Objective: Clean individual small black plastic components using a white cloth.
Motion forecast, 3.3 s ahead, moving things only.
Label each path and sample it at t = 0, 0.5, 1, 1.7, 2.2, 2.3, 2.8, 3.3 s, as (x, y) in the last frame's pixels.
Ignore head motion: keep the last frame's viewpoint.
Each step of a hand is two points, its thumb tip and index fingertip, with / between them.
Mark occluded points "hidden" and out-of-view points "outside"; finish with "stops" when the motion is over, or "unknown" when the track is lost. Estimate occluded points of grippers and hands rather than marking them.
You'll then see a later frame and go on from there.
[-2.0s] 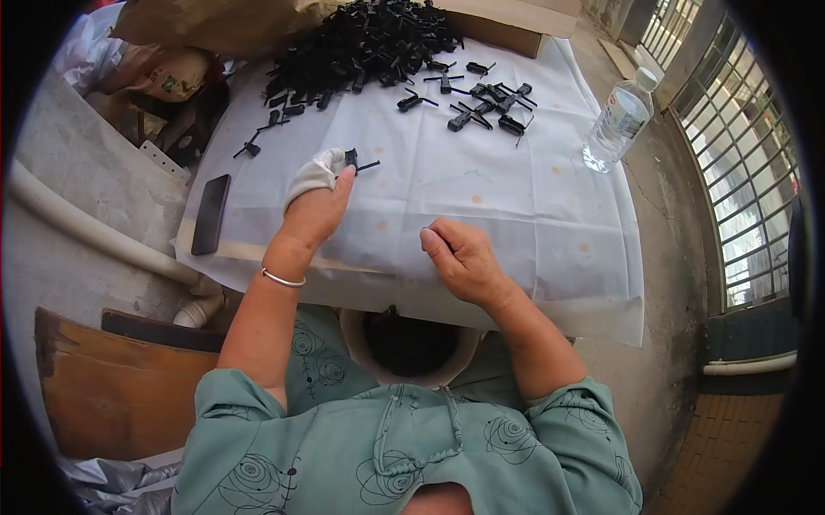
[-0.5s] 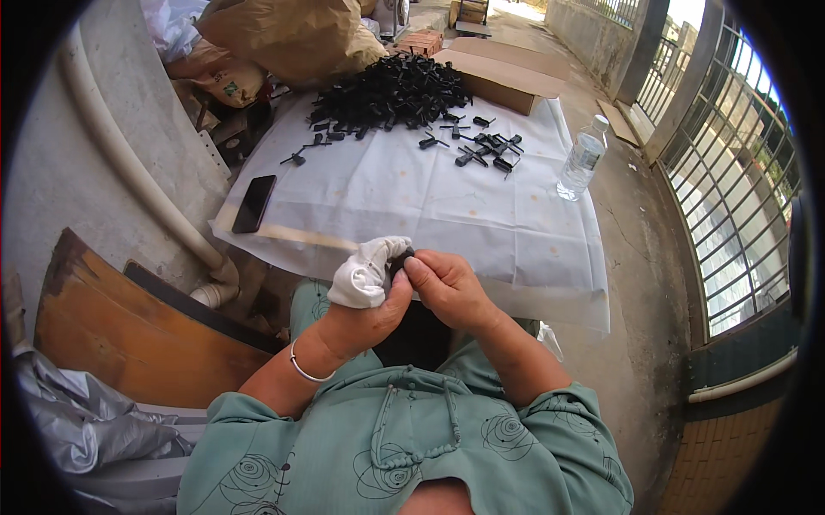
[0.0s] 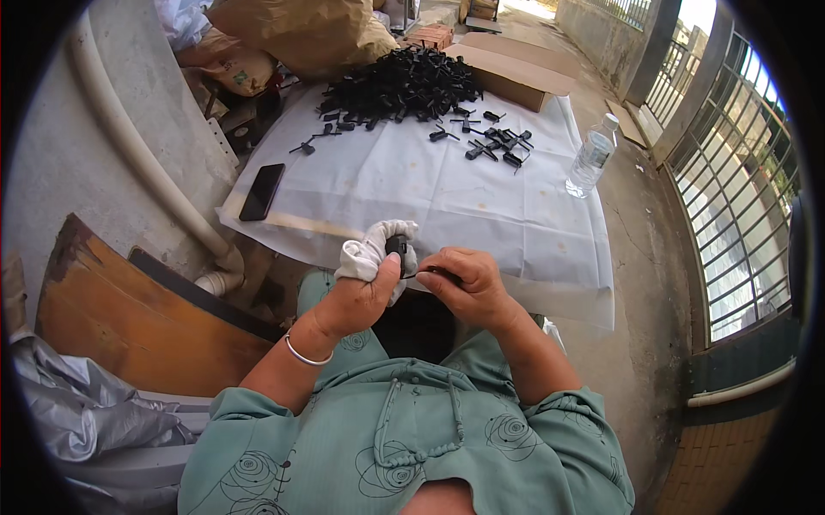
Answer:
bunch of black plastic parts: (397, 94) (397, 94) (397, 94) (408, 104) (436, 152) (446, 159) (463, 165) (447, 172)
left hand: (400, 254)/(406, 227) (404, 259)/(412, 240) (376, 241)/(377, 207) (348, 84)/(332, 90) (423, 125)/(421, 110) (430, 137)/(429, 120) (416, 155)/(427, 129) (407, 174)/(416, 169)
right hand: (420, 274)/(426, 272) (413, 256)/(420, 268) (449, 255)/(454, 264) (473, 86)/(472, 94) (453, 112)/(452, 116) (465, 120)/(465, 127) (517, 153)/(517, 156) (446, 139)/(457, 138)

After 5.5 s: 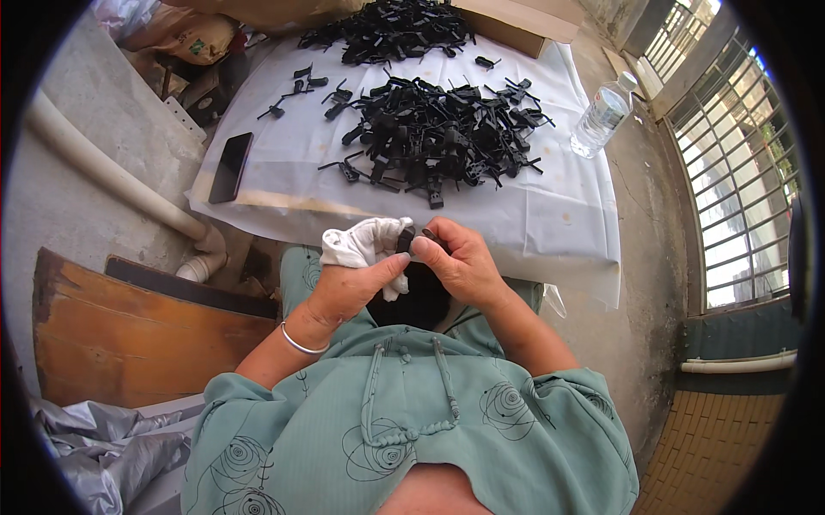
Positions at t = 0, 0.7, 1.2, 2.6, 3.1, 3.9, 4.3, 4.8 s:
small black plastic part: (405, 241) (386, 230) (391, 244) hidden hidden hidden hidden hidden
small black plastic part: hidden hidden hidden (381, 216) (391, 231) (391, 233) (394, 237) hidden
left hand: (405, 257)/(405, 228) (391, 242)/(389, 216) (395, 257)/(407, 229) (374, 213)/(378, 200) (393, 242)/(391, 217) (394, 245)/(405, 225) (394, 245)/(402, 223) (393, 227)/(409, 228)
right hand: (411, 241)/(423, 251) (409, 240)/(411, 249) (401, 251)/(408, 253) (385, 237)/(396, 231) (394, 230)/(402, 243) (402, 235)/(409, 241) (399, 237)/(406, 249) (440, 214)/(453, 209)

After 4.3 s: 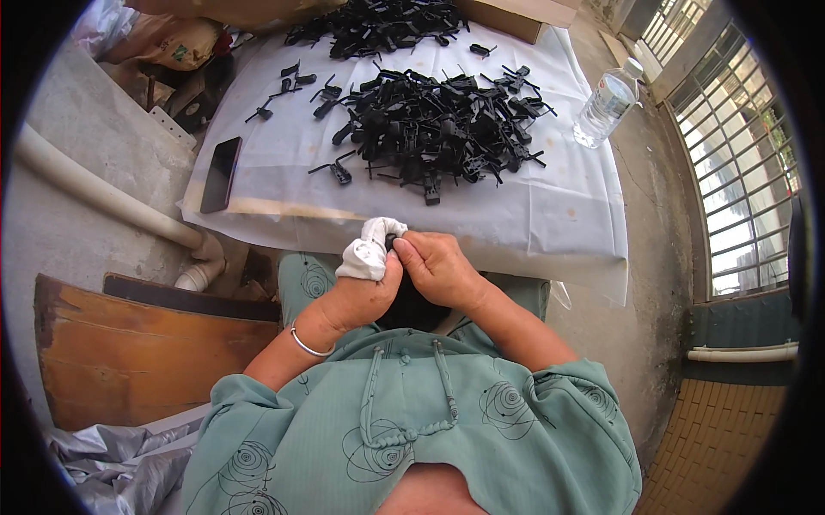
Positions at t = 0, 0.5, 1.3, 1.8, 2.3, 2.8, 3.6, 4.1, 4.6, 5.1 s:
small black plastic part: (432, 193) (440, 203) (418, 226) (406, 237) (401, 244) (405, 241) (394, 231) (396, 240) hidden hidden
small black plastic part: hidden hidden (409, 175) (409, 175) (409, 175) (409, 175) (409, 175) (409, 175) (409, 175) (402, 209)
left hand: (393, 252)/(400, 228) (391, 231)/(408, 230) (410, 240)/(415, 222) (405, 252)/(407, 228) (402, 255)/(405, 229) (401, 253)/(406, 228) (399, 237)/(401, 210) (403, 253)/(410, 232) (399, 262)/(400, 226) (401, 216)/(401, 198)
right hand: (397, 242)/(406, 254) (440, 214)/(454, 208) (407, 230)/(426, 228) (414, 237)/(425, 250) (407, 247)/(406, 264) (411, 248)/(408, 268) (422, 250)/(424, 244) (414, 243)/(422, 255) (417, 223)/(426, 225) (413, 236)/(419, 234)

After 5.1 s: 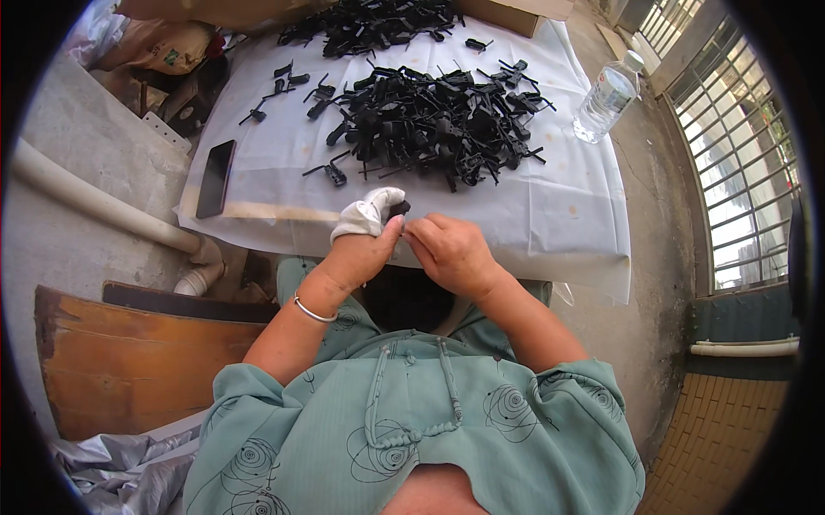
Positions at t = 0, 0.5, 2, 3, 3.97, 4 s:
small black plastic part: (398, 211) (399, 228) (405, 236) hidden hidden hidden
left hand: (398, 217)/(397, 199) (401, 241)/(400, 217) (406, 247)/(416, 229) (419, 243)/(409, 236) (409, 248)/(410, 222) (409, 248)/(409, 222)
right hand: (411, 237)/(417, 235) (408, 228)/(416, 240) (411, 242)/(418, 251) (446, 236)/(452, 223) (413, 232)/(418, 248) (411, 232)/(415, 247)

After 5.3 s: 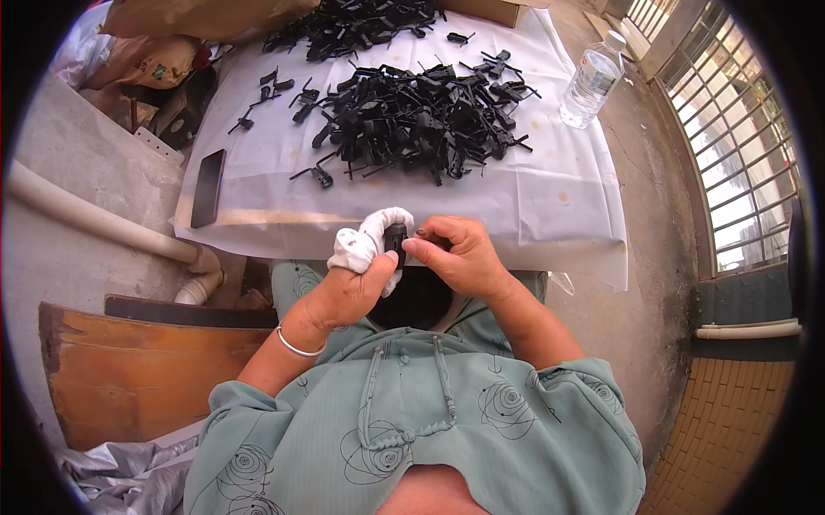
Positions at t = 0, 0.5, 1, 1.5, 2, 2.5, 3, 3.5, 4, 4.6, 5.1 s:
small black plastic part: hidden hidden (434, 151) (412, 216) (404, 215) (390, 232) (389, 231) (393, 240) (394, 246) (389, 245) hidden
left hand: (393, 254)/(407, 223) (390, 247)/(397, 221) (385, 229)/(388, 207) (396, 214)/(414, 208) (399, 233)/(401, 210) (391, 243)/(392, 215) (392, 238)/(388, 210) (394, 251)/(405, 224) (399, 256)/(408, 228) (393, 258)/(402, 236) (391, 251)/(391, 219)
right hand: (407, 247)/(413, 247) (392, 237)/(401, 246) (421, 150)/(440, 149) (418, 211)/(416, 198) (414, 213)/(426, 221) (393, 230)/(402, 245) (399, 227)/(404, 240) (406, 247)/(413, 242) (402, 248)/(409, 252) (402, 254)/(408, 264) (447, 217)/(450, 208)

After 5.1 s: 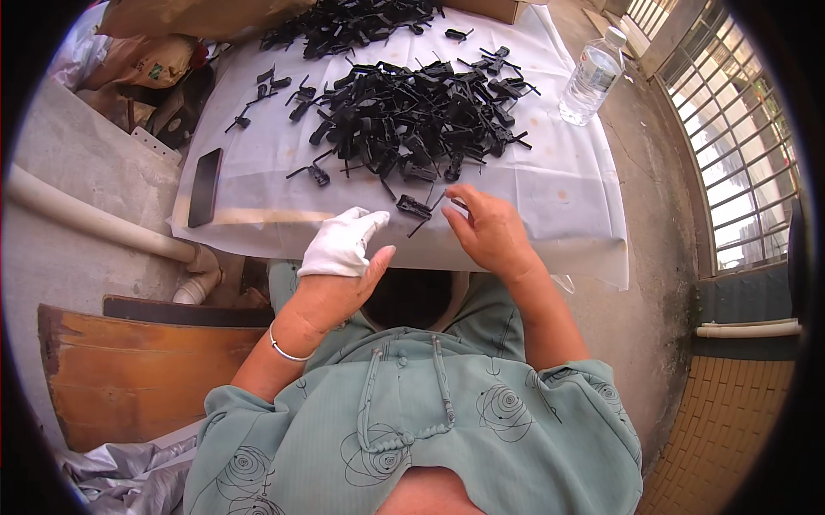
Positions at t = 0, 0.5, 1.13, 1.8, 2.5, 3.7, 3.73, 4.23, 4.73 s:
small black plastic part: (412, 207) (417, 208) (397, 235) (390, 234) (387, 238) (377, 239) (377, 239) hidden hidden
small black plastic part: hidden hidden hidden hidden hidden hidden hidden (400, 203) (389, 225)
left hand: (387, 250)/(387, 218) (370, 249)/(390, 233) (396, 249)/(399, 226) (395, 246)/(393, 218) (389, 247)/(385, 218) (384, 252)/(387, 227) (384, 252)/(387, 228) (385, 225)/(381, 201) (380, 228)/(386, 205)
right hand: (443, 215)/(447, 205) (435, 237)/(443, 234) (401, 235)/(415, 240) (405, 240)/(409, 253) (393, 237)/(396, 254) (384, 241)/(394, 254) (384, 241)/(395, 253) (415, 206)/(421, 203) (387, 252)/(403, 237)

